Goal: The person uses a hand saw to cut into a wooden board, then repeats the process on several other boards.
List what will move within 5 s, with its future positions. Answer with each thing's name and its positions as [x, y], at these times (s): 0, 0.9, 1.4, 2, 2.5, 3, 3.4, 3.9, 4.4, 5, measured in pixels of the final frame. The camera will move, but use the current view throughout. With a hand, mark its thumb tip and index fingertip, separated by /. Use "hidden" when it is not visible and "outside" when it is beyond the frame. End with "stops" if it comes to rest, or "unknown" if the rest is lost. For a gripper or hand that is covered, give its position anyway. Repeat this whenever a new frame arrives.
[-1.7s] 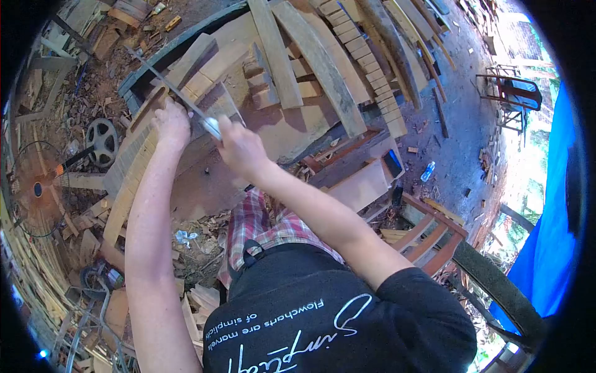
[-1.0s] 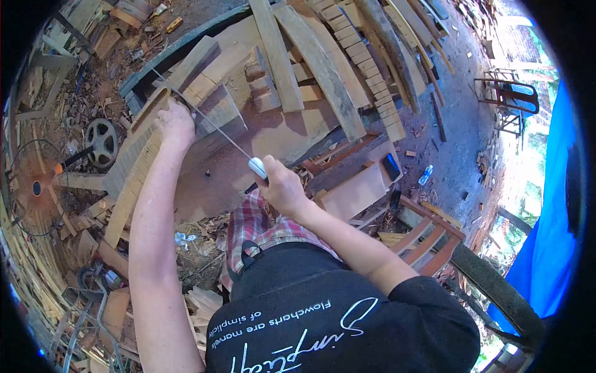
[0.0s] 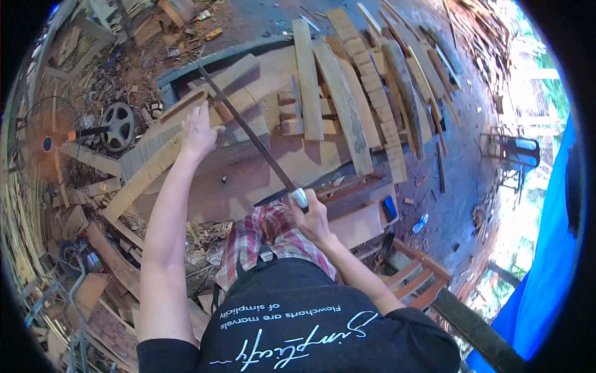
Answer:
hand saw with pale handle: [253, 138] [240, 121] [235, 119] [225, 106] [224, 105] [240, 123] [234, 115] [236, 120] [226, 102] [237, 119]
curved wooden board with saw cuts: [170, 152] [181, 147] [187, 143] stops
left hand: [217, 123]/[206, 109] [209, 101]/[211, 112] stops
right hand: [291, 204]/[295, 197] [268, 176]/[275, 166] [265, 180]/[273, 172] [248, 155]/[258, 150] [251, 153]/[262, 148] [270, 182]/[279, 177] [267, 175]/[276, 170] [265, 180]/[273, 176] [249, 150]/[259, 146] [263, 178]/[273, 175]

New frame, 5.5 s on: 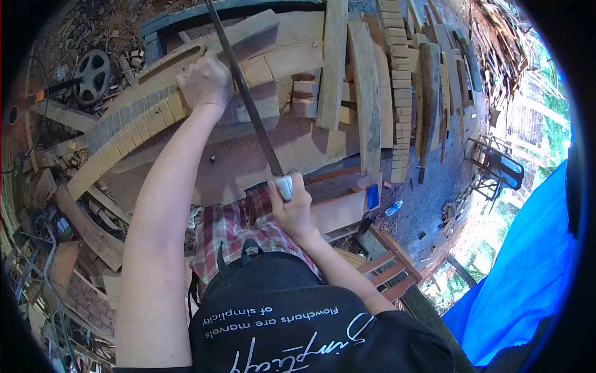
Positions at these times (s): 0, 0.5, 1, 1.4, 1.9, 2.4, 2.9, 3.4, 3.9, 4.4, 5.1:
hand saw with pale handle: [248, 103] [236, 77] [229, 61] [232, 64] [297, 147] [345, 137] [315, 130] [293, 84] [275, 63] [269, 74] [267, 74]
curved wooden board with saw cuts: [176, 106] [176, 106] [175, 106] [175, 104] [172, 107] [146, 141] [156, 124] [175, 108] [179, 104] [184, 100] [188, 99]
left hand: [214, 62]/[215, 65] [214, 63]/[215, 64] [212, 63]/[214, 63] [212, 61]/[214, 62] [208, 52]/[209, 51] [208, 104]/[205, 76] [222, 102]/[214, 102] [252, 133]/[254, 97] [228, 46]/[224, 56] [237, 52]/[232, 65] [233, 55]/[232, 64]
right hand: [268, 180]/[280, 180] [253, 135]/[264, 132] [244, 121]/[256, 118] [248, 117]/[259, 114] [311, 240]/[320, 238] [325, 220]/[330, 221] [315, 214]/[321, 215] [317, 177]/[325, 180] [311, 149]/[321, 149] [299, 156]/[310, 157] [292, 156]/[304, 155]

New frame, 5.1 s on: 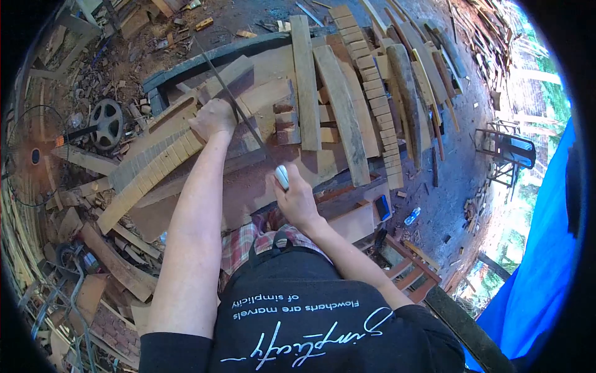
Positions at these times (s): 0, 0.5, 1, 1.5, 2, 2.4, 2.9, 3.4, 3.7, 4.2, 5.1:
hand saw with pale handle: [242, 116] [246, 119] [239, 109] [233, 99] [231, 98] [237, 101] [233, 97] [239, 105] [231, 92] [232, 93] [244, 112]
right hand: [273, 179]/[284, 176] [273, 178]/[284, 176] [267, 170]/[278, 169] [260, 154]/[271, 153] [259, 148]/[270, 146] [256, 155]/[270, 151] [258, 147]/[271, 144] [266, 166]/[280, 163] [254, 146]/[268, 141] [255, 146]/[268, 142] [269, 173]/[282, 171]

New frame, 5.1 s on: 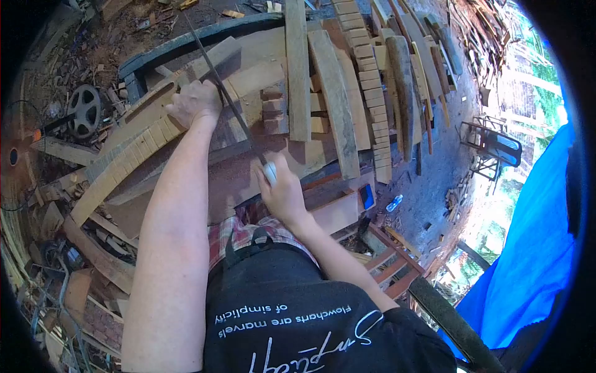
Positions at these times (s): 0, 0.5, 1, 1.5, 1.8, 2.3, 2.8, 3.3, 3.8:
hand saw with pale handle: [230, 101] [237, 115] [227, 94] [222, 90] [230, 102] [224, 90] [221, 89] [229, 99] [236, 111]
right hand: [257, 169]/[271, 166] [263, 184]/[276, 179] [252, 161]/[266, 156] [244, 142]/[259, 137] [258, 169]/[271, 161] [247, 142]/[261, 137] [243, 139]/[257, 134] [257, 165]/[271, 159] [267, 179]/[280, 172]

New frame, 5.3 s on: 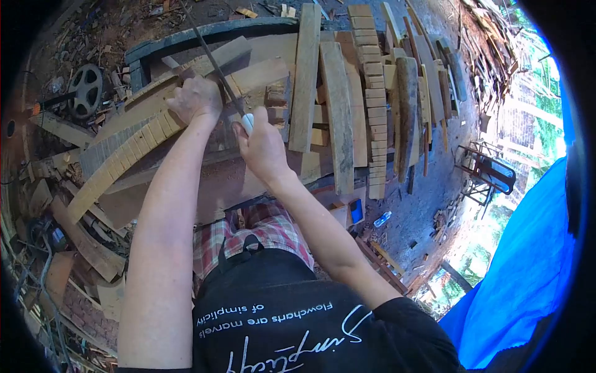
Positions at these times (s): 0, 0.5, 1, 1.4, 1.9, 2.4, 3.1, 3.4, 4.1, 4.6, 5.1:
hand saw with pale handle: [220, 75] [226, 84] [237, 109] [235, 103] [239, 115] [233, 99] [232, 94] [219, 72] [235, 102] [225, 83] [214, 61]
right hand: [238, 127]/[255, 122] [246, 142]/[261, 136] [260, 184]/[272, 177] [256, 175]/[271, 172] [260, 183]/[274, 175] [257, 173]/[272, 166] [258, 172]/[272, 167] [240, 131]/[254, 127] [261, 179]/[275, 171] [248, 146]/[261, 140] [240, 122]/[253, 116]

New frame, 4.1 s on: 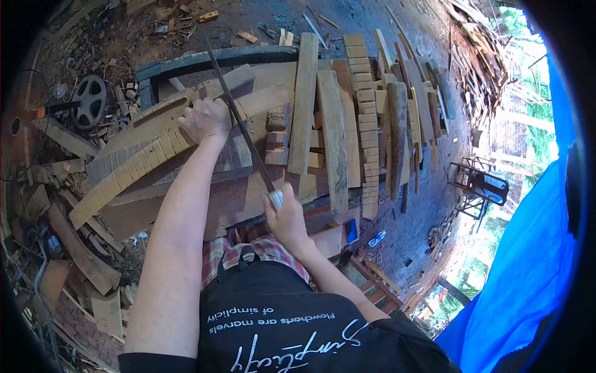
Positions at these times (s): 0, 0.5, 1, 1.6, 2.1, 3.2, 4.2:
hand saw with pale handle: [241, 127] [232, 108] [224, 88] [296, 163] [314, 138] [307, 174] [277, 182]
curved wooden board with saw cuts: [170, 144] [170, 144] [171, 142] [169, 140] [165, 162] [144, 156] [130, 173]
left hand: [213, 100]/[210, 106] [212, 100]/[209, 106] [209, 101]/[208, 105] [205, 95]/[204, 99] [214, 142]/[202, 128] [265, 167]/[245, 138] [165, 175]/[153, 176]
right hand: [264, 197]/[277, 191] [252, 168]/[264, 162] [245, 146]/[257, 140] [308, 247]/[317, 247] [310, 227]/[316, 230] [301, 250]/[305, 253] [283, 249]/[288, 250]

